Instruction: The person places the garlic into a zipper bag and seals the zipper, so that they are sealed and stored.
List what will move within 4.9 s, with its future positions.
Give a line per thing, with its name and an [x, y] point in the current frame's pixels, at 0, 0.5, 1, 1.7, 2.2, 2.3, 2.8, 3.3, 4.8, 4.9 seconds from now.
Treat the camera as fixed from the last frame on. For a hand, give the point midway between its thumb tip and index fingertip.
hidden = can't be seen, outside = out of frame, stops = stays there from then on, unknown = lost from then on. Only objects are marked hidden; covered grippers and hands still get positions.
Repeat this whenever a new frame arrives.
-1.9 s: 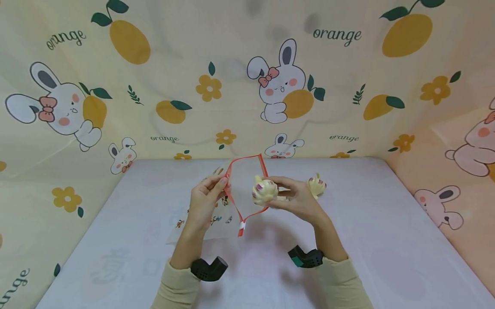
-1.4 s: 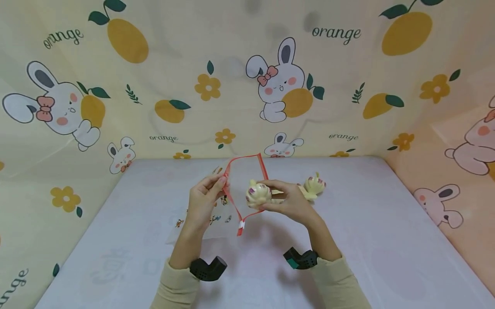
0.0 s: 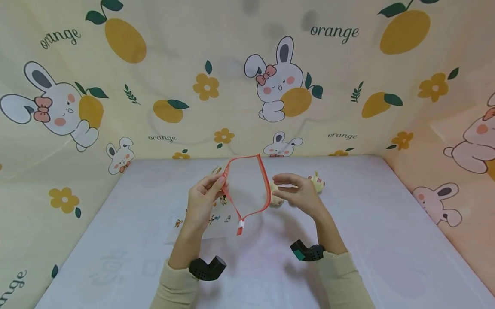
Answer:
right hand: [277, 185] [280, 184] [280, 187] [279, 189] [277, 191] [277, 192] [277, 196] [277, 196] [281, 189] [281, 188]

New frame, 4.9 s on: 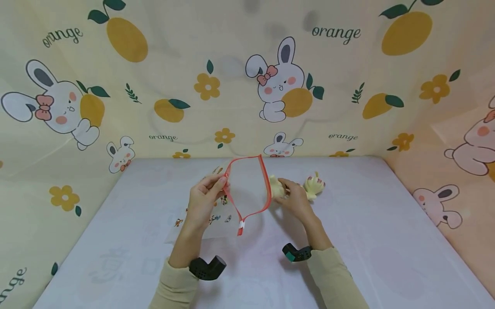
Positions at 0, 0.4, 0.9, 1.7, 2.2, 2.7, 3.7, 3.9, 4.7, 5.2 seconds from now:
pale garlic bulb: [276, 189] [277, 187] [278, 185] [280, 183] [281, 181] [281, 179] [281, 178] [280, 178] [277, 179] [273, 182]
right hand: [281, 189] [281, 187] [282, 186] [284, 183] [284, 181] [285, 180] [286, 178] [286, 178] [283, 180] [278, 182]

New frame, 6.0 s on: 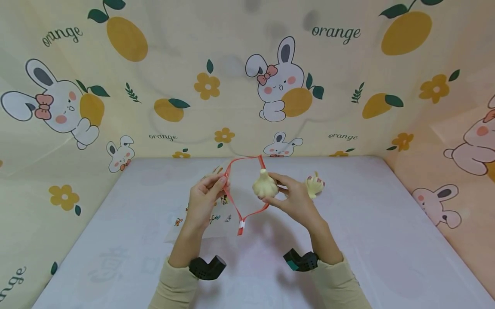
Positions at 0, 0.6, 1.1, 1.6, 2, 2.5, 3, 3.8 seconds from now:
pale garlic bulb: [265, 187] [229, 197] stops
right hand: [269, 187] [273, 186] [278, 186] [286, 185] [291, 185] [296, 184] [300, 185] [302, 187]

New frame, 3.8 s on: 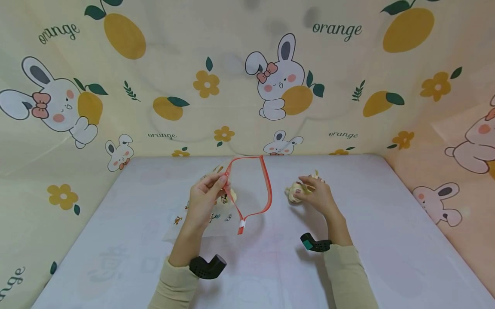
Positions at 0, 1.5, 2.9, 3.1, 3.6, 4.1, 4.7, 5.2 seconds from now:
garlic bulb with purple marks: [296, 193] [298, 193] [298, 193] [298, 192] [298, 190] [298, 187] [297, 184] [295, 182]

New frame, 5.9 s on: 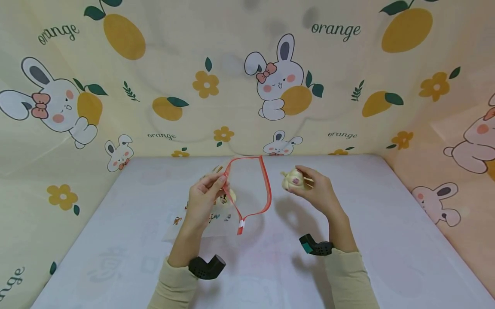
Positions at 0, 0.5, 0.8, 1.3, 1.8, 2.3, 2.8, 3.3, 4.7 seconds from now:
garlic bulb with purple marks: [293, 180] [292, 180] [290, 180] [285, 180] [280, 182] [272, 186] [265, 190] [261, 193] [241, 196]
right hand: [297, 178] [296, 178] [294, 178] [289, 179] [285, 181] [276, 184] [268, 188] [263, 192] [289, 180]

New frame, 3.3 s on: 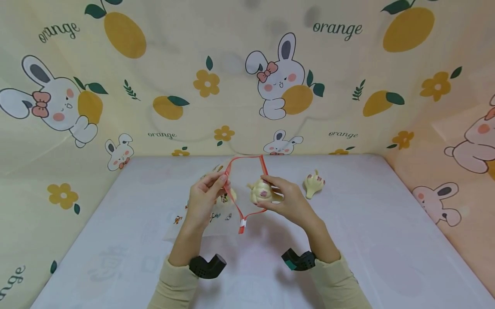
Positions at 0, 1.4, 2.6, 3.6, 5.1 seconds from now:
garlic bulb with purple marks: [261, 192] [242, 195] stops
right hand: [264, 192] [290, 179] [318, 175] [322, 181] [321, 183]

